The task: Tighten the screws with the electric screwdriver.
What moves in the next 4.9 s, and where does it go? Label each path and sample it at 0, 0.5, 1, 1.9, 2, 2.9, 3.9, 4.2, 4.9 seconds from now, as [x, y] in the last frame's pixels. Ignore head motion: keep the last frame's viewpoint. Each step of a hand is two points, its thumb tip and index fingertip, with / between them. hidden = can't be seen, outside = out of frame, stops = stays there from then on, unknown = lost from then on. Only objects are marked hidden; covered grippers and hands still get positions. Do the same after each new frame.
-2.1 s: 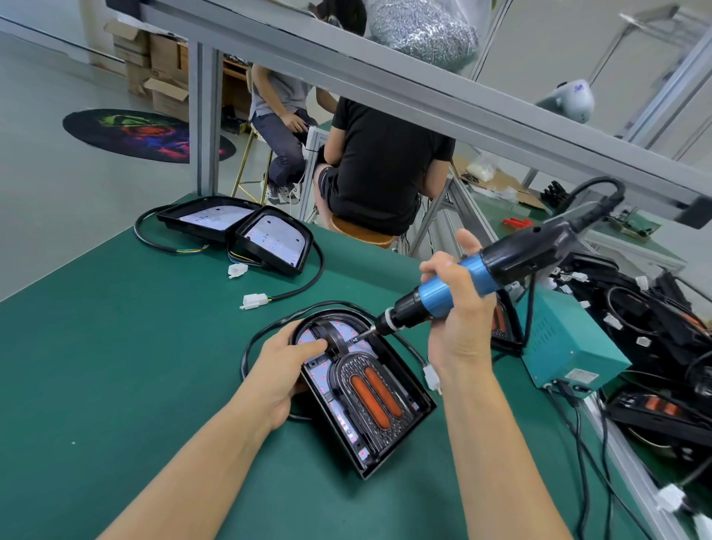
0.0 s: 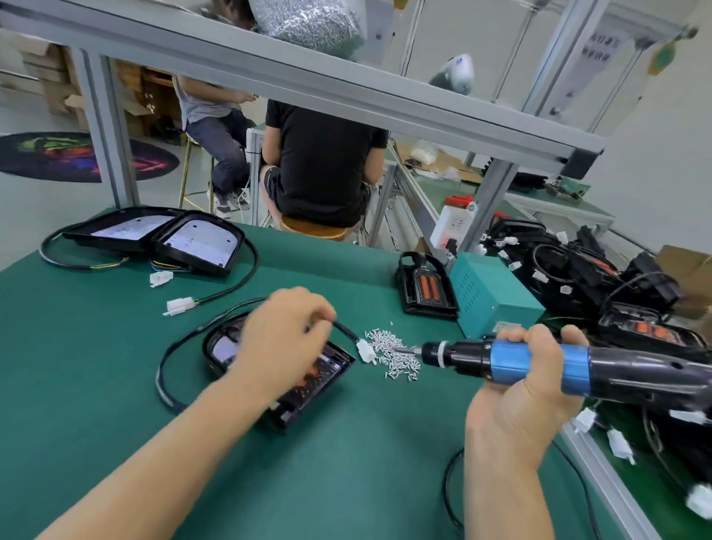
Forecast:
blue and black electric screwdriver: hidden [602, 384] [601, 386] [534, 332] [531, 330] [511, 324] [472, 315] [462, 313] [495, 337]
assembled black lamp with orange strips and cable: [284, 373] [284, 373] [284, 373] [284, 373] [284, 373] [284, 373] [280, 365] [280, 363] [286, 358]
left hand: [321, 320]/[333, 315] [379, 361]/[385, 360] [380, 352]/[387, 362] [329, 334]/[337, 324] [328, 336]/[335, 325] [327, 342]/[329, 331] [311, 356]/[313, 363] [316, 349]/[318, 358] [320, 343]/[321, 350]

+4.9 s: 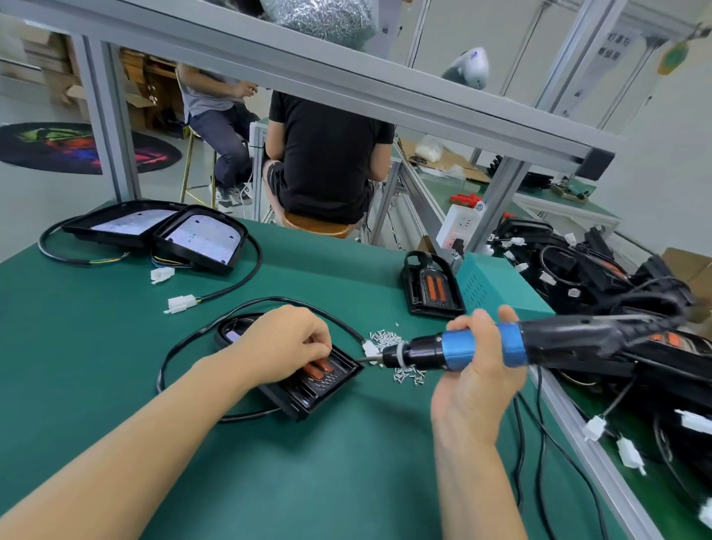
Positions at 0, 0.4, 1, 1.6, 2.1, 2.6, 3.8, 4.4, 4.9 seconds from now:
blue and black electric screwdriver: [510, 344] [564, 404] [585, 415] [617, 399] [548, 344] [499, 325] [359, 274] [353, 276] [517, 343]
assembled black lamp with orange strips and cable: [291, 363] [288, 362] [288, 362] [288, 362] [288, 362] [288, 362] [270, 364] [266, 364] [290, 348]
small silver screw: hidden hidden hidden hidden [324, 347] [290, 346] hidden hidden hidden
left hand: [325, 345]/[326, 353] [380, 352]/[383, 353] [379, 351]/[391, 364] [380, 350]/[380, 358] [321, 352]/[319, 355] [286, 349]/[284, 353] [226, 327]/[225, 332] [229, 326]/[230, 332] [351, 308]/[349, 313]
right hand: [471, 312]/[501, 307] [524, 359]/[554, 362] [541, 370]/[574, 373] [568, 343]/[593, 353] [510, 303]/[526, 299] [454, 284]/[477, 282] [316, 254]/[344, 249] [312, 259]/[336, 259] [482, 306]/[506, 313]

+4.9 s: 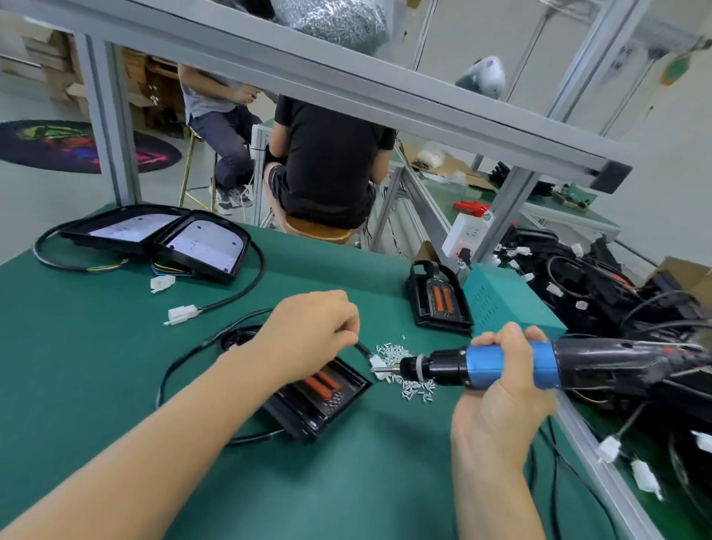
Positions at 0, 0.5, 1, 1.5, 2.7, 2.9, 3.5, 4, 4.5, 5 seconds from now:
blue and black electric screwdriver: [536, 365] [585, 396] [577, 399] [538, 385] [459, 342] [453, 340] [407, 355] [406, 364] [591, 349] [526, 415]
assembled black lamp with orange strips and cable: [298, 382] [298, 382] [298, 382] [298, 382] [283, 384] [283, 385] [285, 387] [284, 388] [293, 384] [294, 384]
left hand: [361, 324]/[358, 329] [380, 360]/[394, 371] [374, 370]/[378, 381] [372, 371]/[381, 380] [263, 354]/[207, 325] [271, 354]/[211, 328] [264, 372]/[240, 341] [260, 373]/[244, 339] [260, 371]/[237, 335] [258, 368]/[232, 335]
right hand: [500, 326]/[524, 332] [536, 355]/[563, 364] [532, 358]/[551, 366] [496, 350]/[518, 356] [426, 310]/[446, 299] [417, 310]/[439, 296] [380, 315]/[403, 305] [375, 320]/[397, 325] [545, 290]/[554, 308] [483, 390]/[523, 392]

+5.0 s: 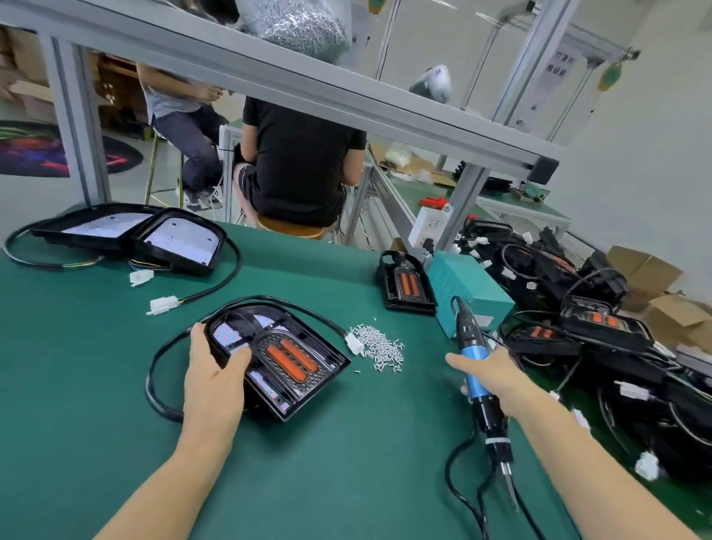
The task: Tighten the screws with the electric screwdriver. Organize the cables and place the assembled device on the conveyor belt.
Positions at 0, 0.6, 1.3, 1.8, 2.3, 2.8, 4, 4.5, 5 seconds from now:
blue and black electric screwdriver: [478, 373] [461, 374] [453, 375] [456, 362] stops
assembled black lamp with orange strips and cable: [276, 356] [276, 357] [277, 356] [280, 358] [281, 364] [308, 326] [500, 320] [630, 302] [676, 304]
left hand: [242, 348]/[215, 320] [242, 348]/[215, 320] [244, 349]/[217, 324] [244, 350]/[216, 322] [233, 351]/[204, 316] [194, 325]/[151, 301] [471, 313]/[485, 281] [598, 295]/[583, 287] [641, 302]/[644, 304]
right hand: [444, 358]/[479, 358] [430, 357]/[466, 347] [412, 313]/[429, 315] [337, 318]/[339, 315] [296, 337]/[292, 340] [335, 319]/[324, 313] [547, 328]/[560, 303] [696, 314]/[675, 303] outside

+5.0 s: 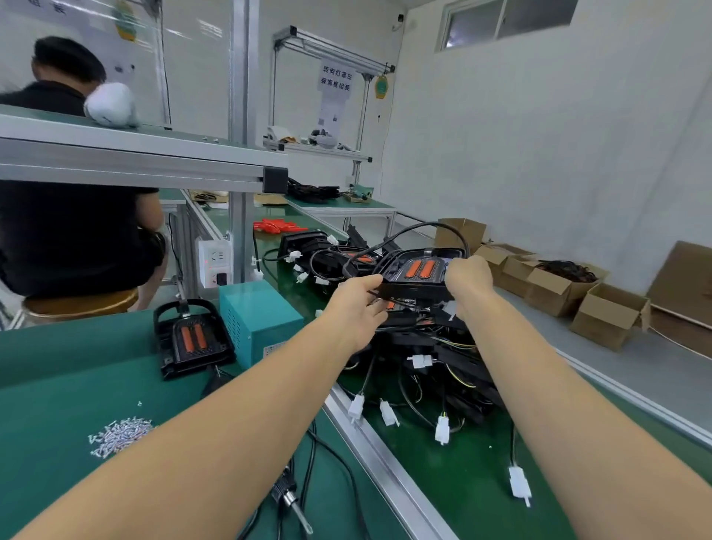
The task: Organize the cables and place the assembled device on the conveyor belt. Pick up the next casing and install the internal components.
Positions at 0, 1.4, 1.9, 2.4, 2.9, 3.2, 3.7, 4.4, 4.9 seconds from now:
assembled black lamp with orange strips and cable: [418, 274] [406, 300] [390, 305] hidden hidden hidden hidden hidden hidden
left hand: [384, 285]/[390, 285] [389, 342]/[390, 292] [355, 356]/[357, 317] [243, 378]/[238, 340] outside outside outside outside outside
right hand: [440, 267]/[442, 270] [403, 278]/[429, 298] [415, 276]/[432, 302] [281, 305]/[297, 289] outside/[35, 376] outside outside outside outside

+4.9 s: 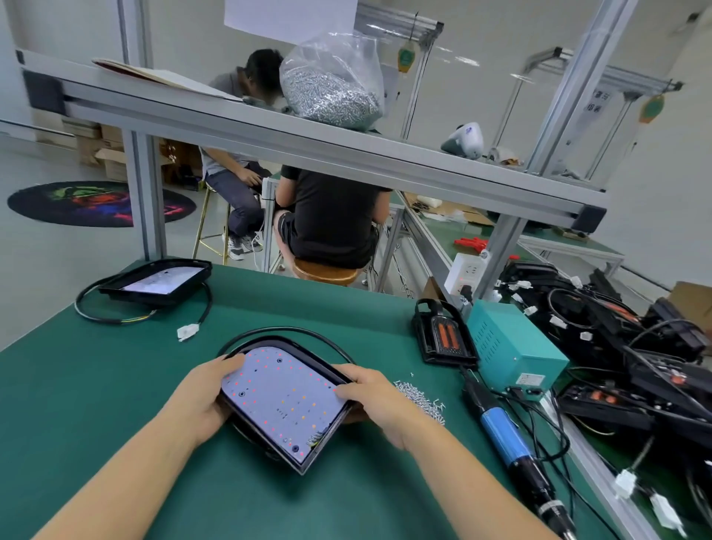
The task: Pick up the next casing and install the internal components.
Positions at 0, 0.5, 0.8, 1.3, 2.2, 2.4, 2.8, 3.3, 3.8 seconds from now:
black casing with white LED board and cable: [285, 401] [280, 401] [280, 402] [285, 400] [280, 406] [281, 409] [277, 425] [282, 424] [257, 409]
black inner frame with orange strips: [445, 332] [437, 327] [437, 324] [411, 311] [288, 401] [288, 405] [283, 420] [289, 419] [271, 404]
left hand: [246, 360]/[257, 361] [223, 361]/[236, 341] [221, 358]/[234, 339] [223, 353]/[238, 340] [229, 348]/[257, 348] [239, 361]/[259, 359] [226, 370]/[237, 388] [218, 374]/[228, 367] [403, 398]/[412, 400]
right hand: [332, 394]/[315, 380] [422, 347]/[450, 322] [417, 341]/[457, 322] [395, 333]/[428, 307] [284, 467]/[306, 390] [287, 461]/[307, 393] [283, 462]/[299, 401] [328, 415]/[334, 375] [486, 436]/[508, 429]

